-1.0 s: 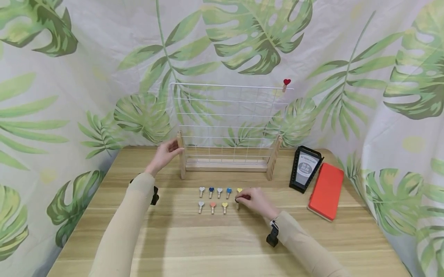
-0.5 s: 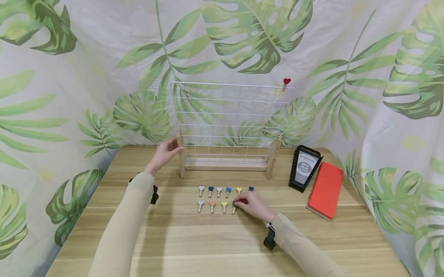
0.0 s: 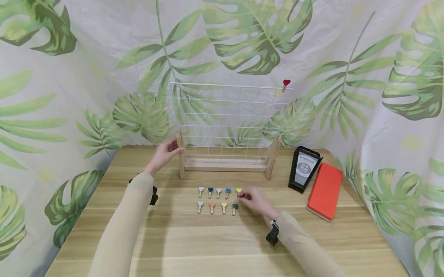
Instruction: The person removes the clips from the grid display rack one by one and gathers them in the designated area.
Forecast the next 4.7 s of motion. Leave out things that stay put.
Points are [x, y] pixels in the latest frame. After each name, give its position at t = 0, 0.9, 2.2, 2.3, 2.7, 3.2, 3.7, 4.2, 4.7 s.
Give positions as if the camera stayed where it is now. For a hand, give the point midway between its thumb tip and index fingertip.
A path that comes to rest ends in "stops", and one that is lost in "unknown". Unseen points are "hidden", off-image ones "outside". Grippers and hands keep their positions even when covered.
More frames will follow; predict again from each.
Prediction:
red heart clip: [286, 84] [286, 85] [287, 86] [287, 84] [290, 91] [278, 127] [260, 168] [249, 201] [245, 207]
right hand: [229, 196] [280, 81] [279, 83] [280, 81] [282, 88] [269, 124] [251, 166] [240, 197] [236, 203]

